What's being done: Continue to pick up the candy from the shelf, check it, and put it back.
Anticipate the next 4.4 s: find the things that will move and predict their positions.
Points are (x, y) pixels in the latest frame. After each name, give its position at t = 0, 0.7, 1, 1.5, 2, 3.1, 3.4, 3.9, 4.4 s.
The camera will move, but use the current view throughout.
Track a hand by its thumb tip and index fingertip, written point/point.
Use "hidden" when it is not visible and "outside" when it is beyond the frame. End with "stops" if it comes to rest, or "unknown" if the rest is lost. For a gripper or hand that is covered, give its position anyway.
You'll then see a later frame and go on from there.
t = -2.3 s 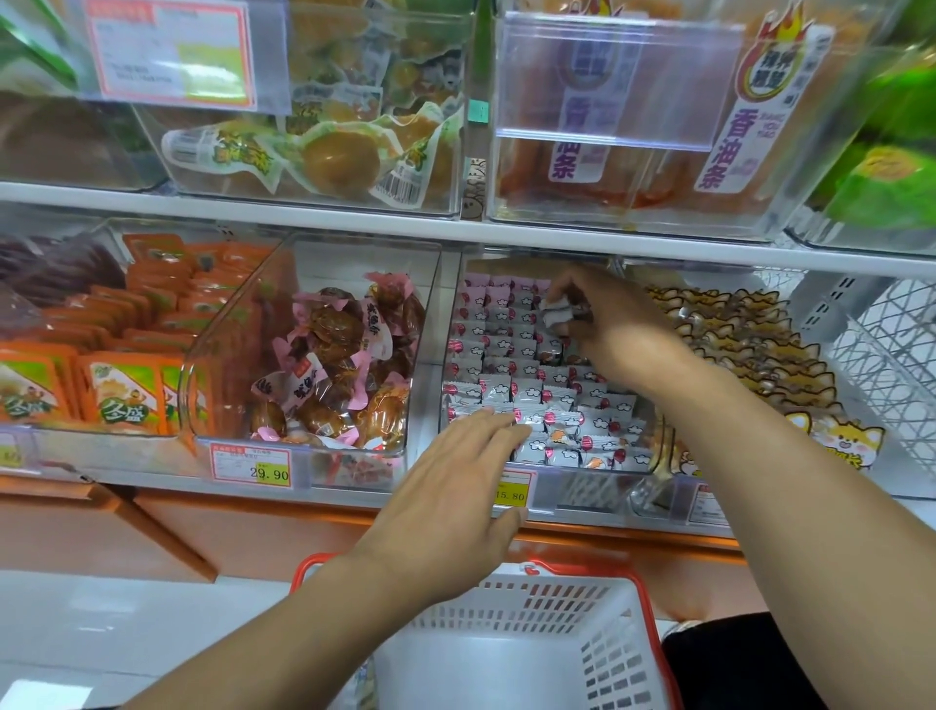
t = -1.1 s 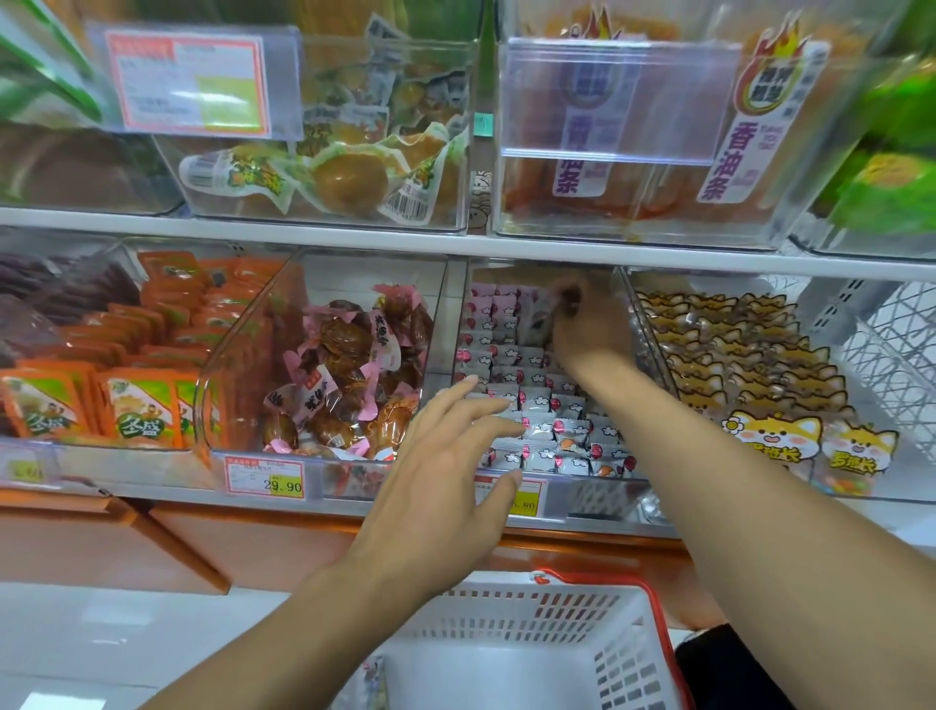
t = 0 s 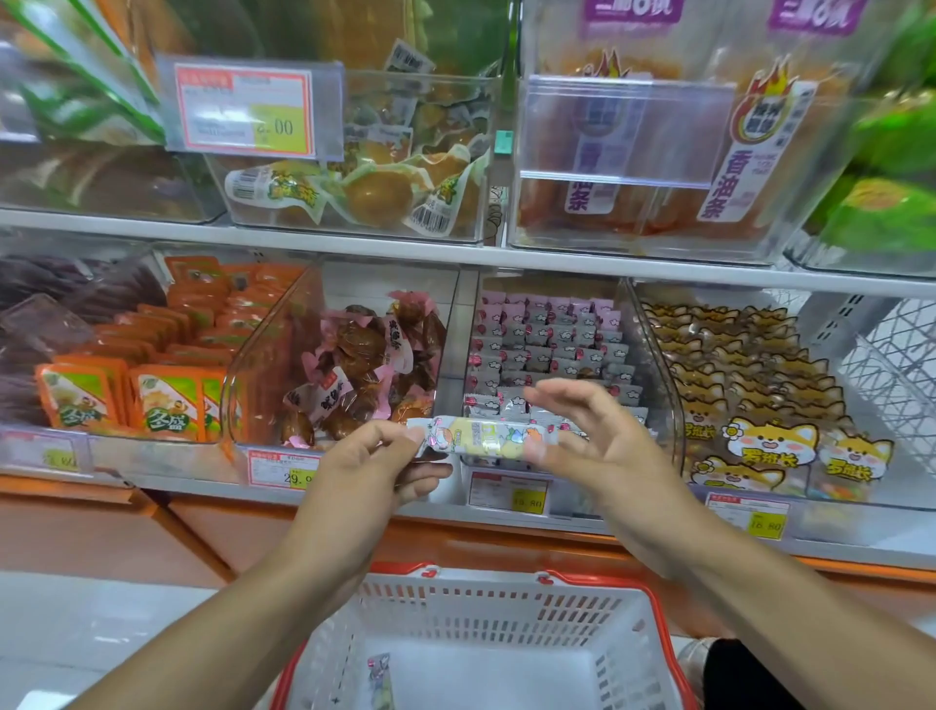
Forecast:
small wrapped candy bar: (483, 439) (503, 425) (489, 421) (505, 429) (579, 323) hidden hidden hidden hidden
small wrapped candy bar: hidden hidden hidden hidden hidden hidden (514, 319) (516, 373) (503, 430)
left hand: (414, 429)/(424, 446) (437, 423)/(436, 446) (420, 409)/(443, 432) (431, 440)/(444, 433) (533, 488)/(547, 426) (536, 517)/(551, 452) (529, 521)/(545, 469) (460, 417)/(450, 396) (435, 428)/(443, 438)
right hand: (529, 445)/(532, 394) (560, 409)/(529, 402) (556, 414)/(553, 420) (538, 458)/(526, 398) (585, 331)/(616, 307) (525, 347)/(505, 333) (527, 310)/(509, 320) (574, 354)/(562, 355) (574, 416)/(552, 418)

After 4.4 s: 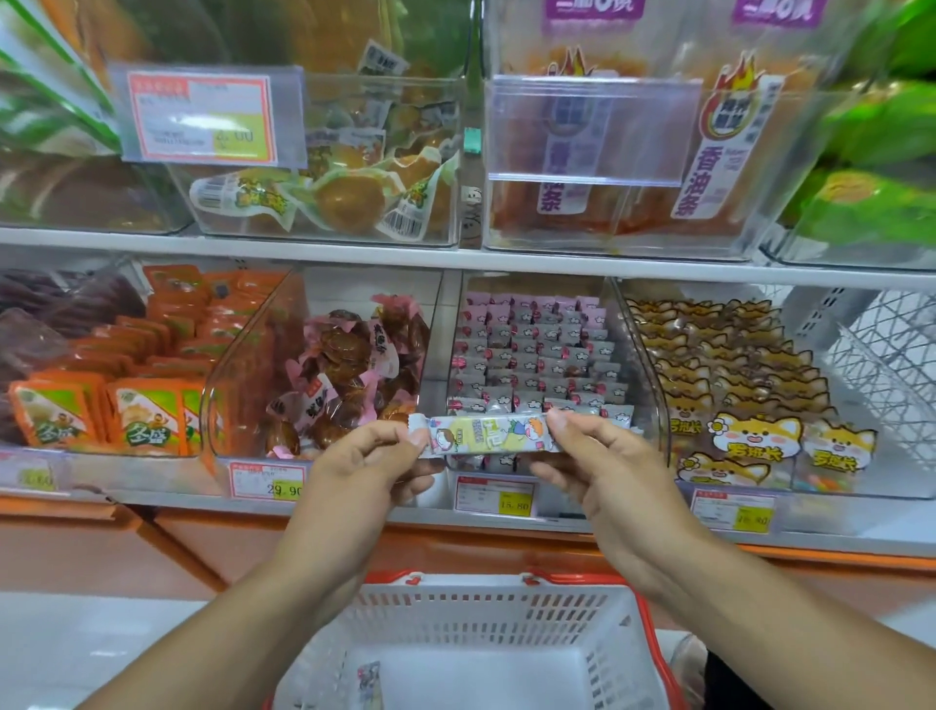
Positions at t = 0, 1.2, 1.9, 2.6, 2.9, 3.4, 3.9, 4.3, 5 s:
small wrapped candy bar: (486, 435) (508, 429) (495, 419) (556, 322) (510, 323) hidden hidden hidden hidden
small wrapped candy bar: hidden hidden hidden hidden hidden hidden (477, 316) (487, 386) (499, 432)
left hand: (418, 434)/(425, 445) (439, 431)/(455, 436) (421, 437)/(422, 429) (521, 499)/(533, 433) (531, 511)/(535, 430) (527, 522)/(530, 444) (513, 518)/(524, 467) (431, 416)/(425, 393) (426, 437)/(445, 441)
right hand: (556, 418)/(536, 420) (572, 416)/(547, 412) (578, 417)/(559, 401) (559, 331)/(582, 298) (511, 330)/(514, 303) (507, 320)/(494, 316) (498, 292)/(482, 304) (543, 383)/(533, 380) (570, 425)/(568, 428)

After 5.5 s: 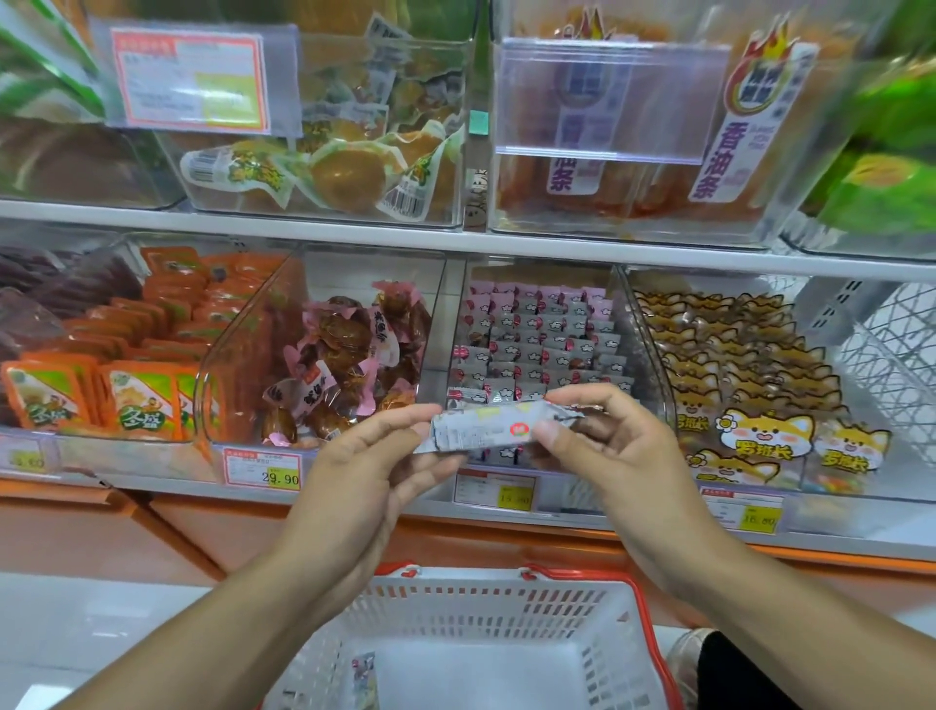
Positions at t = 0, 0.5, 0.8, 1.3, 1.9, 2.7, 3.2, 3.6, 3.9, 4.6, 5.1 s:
small wrapped candy bar: (494, 426) (493, 412) (489, 418) (517, 306) hidden hidden hidden hidden hidden hidden hidden
small wrapped candy bar: hidden hidden hidden hidden hidden (502, 359) (469, 410) (474, 434) (489, 427) (490, 415) (488, 405)
left hand: (420, 429)/(443, 415) (413, 415)/(433, 419) (415, 437)/(428, 433) (512, 488)/(523, 420) (516, 508)/(533, 433) (437, 408)/(425, 387) (386, 412)/(402, 422) (390, 430)/(401, 433) (410, 432)/(420, 401) (417, 430)/(429, 432) (412, 433)/(431, 420)
right hand: (546, 429)/(546, 401) (560, 400)/(543, 411) (531, 443)/(540, 369) (547, 292)/(558, 301) (492, 309)/(483, 314) (558, 358)/(551, 346) (543, 405)/(551, 424) (508, 489)/(506, 392) (530, 434)/(526, 404) (556, 400)/(542, 415) (535, 400)/(535, 363)

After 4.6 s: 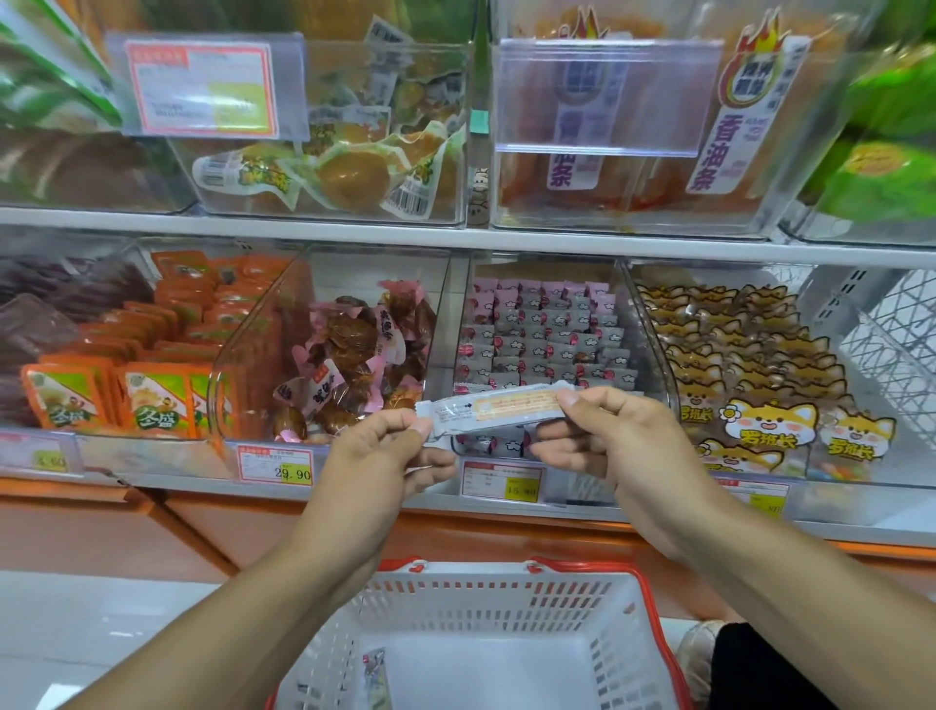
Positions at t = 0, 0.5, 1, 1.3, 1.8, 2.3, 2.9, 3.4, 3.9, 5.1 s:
small wrapped candy bar: (496, 408) (494, 398) (509, 390) (548, 299) hidden hidden hidden hidden hidden hidden
small wrapped candy bar: hidden hidden hidden hidden hidden (512, 296) (483, 385) (509, 399) (506, 384) (507, 382)
left hand: (425, 424)/(436, 426) (420, 427)/(439, 414) (445, 420)/(461, 417) (507, 456)/(516, 404) (535, 486)/(535, 410) (523, 476)/(535, 425) (428, 388)/(448, 387) (441, 392)/(462, 395) (444, 388)/(455, 387) (448, 390)/(457, 404)
right hand: (561, 392)/(547, 407) (540, 392)/(540, 357) (538, 393)/(535, 362) (554, 306)/(585, 286) (507, 315)/(485, 302) (540, 266)/(529, 276) (542, 380)/(536, 381) (525, 420)/(527, 355) (562, 355)/(524, 374) (557, 352)/(535, 367)

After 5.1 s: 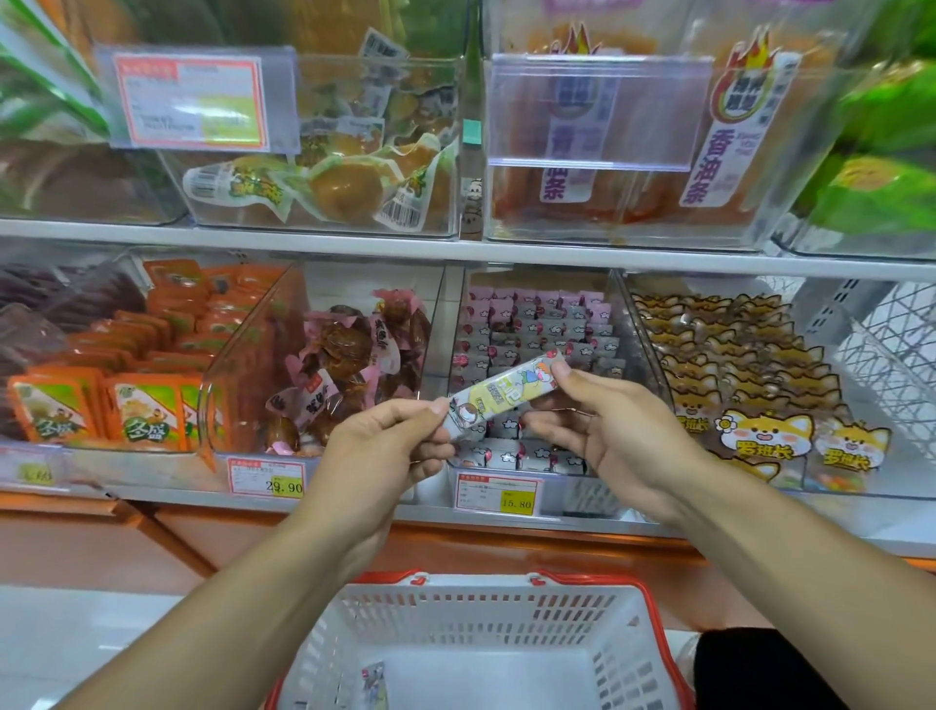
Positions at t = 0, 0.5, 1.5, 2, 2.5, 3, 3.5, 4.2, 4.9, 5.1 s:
small wrapped candy bar: (502, 394) (492, 383) (514, 299) hidden hidden hidden hidden hidden hidden hidden
small wrapped candy bar: hidden hidden hidden hidden (528, 306) (508, 385) (510, 405) (501, 416) (502, 415) (493, 396)
left hand: (442, 402)/(451, 416) (425, 386)/(434, 399) (537, 493)/(540, 426) (537, 501)/(542, 439) (530, 507)/(543, 437) (448, 406)/(452, 389) (453, 425)/(469, 416) (445, 427)/(436, 436) (446, 421)/(453, 405) (429, 400)/(443, 414)
right hand: (552, 364)/(530, 379) (551, 360)/(539, 356) (526, 291)/(535, 279) (525, 317)/(507, 318) (550, 292)/(535, 301) (565, 350)/(560, 351) (569, 384)/(543, 396) (561, 400)/(570, 390) (553, 377)/(515, 395) (558, 377)/(525, 381)

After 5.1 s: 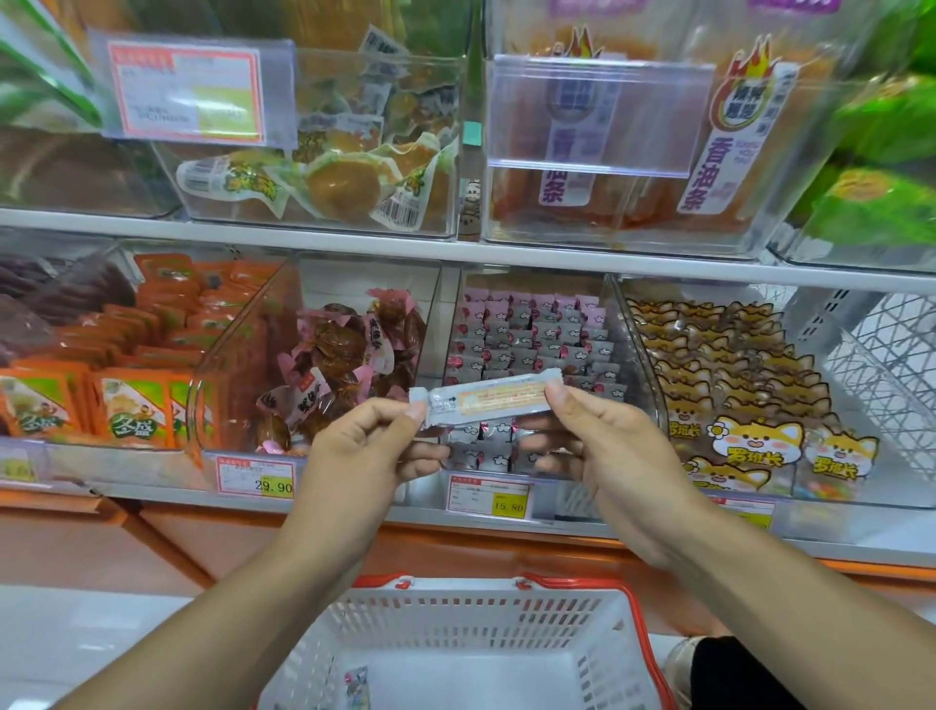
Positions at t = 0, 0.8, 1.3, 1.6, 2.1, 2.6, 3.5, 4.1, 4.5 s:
small wrapped candy bar: (487, 398) (506, 390) (545, 302) (531, 307) (529, 308) hidden hidden hidden hidden
small wrapped candy bar: hidden hidden hidden hidden hidden hidden (499, 402) (470, 407) (477, 409)
left hand: (423, 401)/(436, 416) (432, 406)/(454, 428) (541, 496)/(541, 426) (544, 502)/(544, 428) (539, 512)/(539, 425) (533, 516)/(540, 430) (431, 420)/(441, 404) (393, 417)/(410, 427) (402, 414)/(408, 392)
right hand: (553, 381)/(519, 384) (534, 403)/(530, 355) (551, 309)/(568, 280) (543, 314)/(536, 289) (548, 315)/(532, 289) (564, 332)/(549, 333) (558, 389)/(551, 387) (530, 390)/(536, 375) (518, 397)/(516, 375)

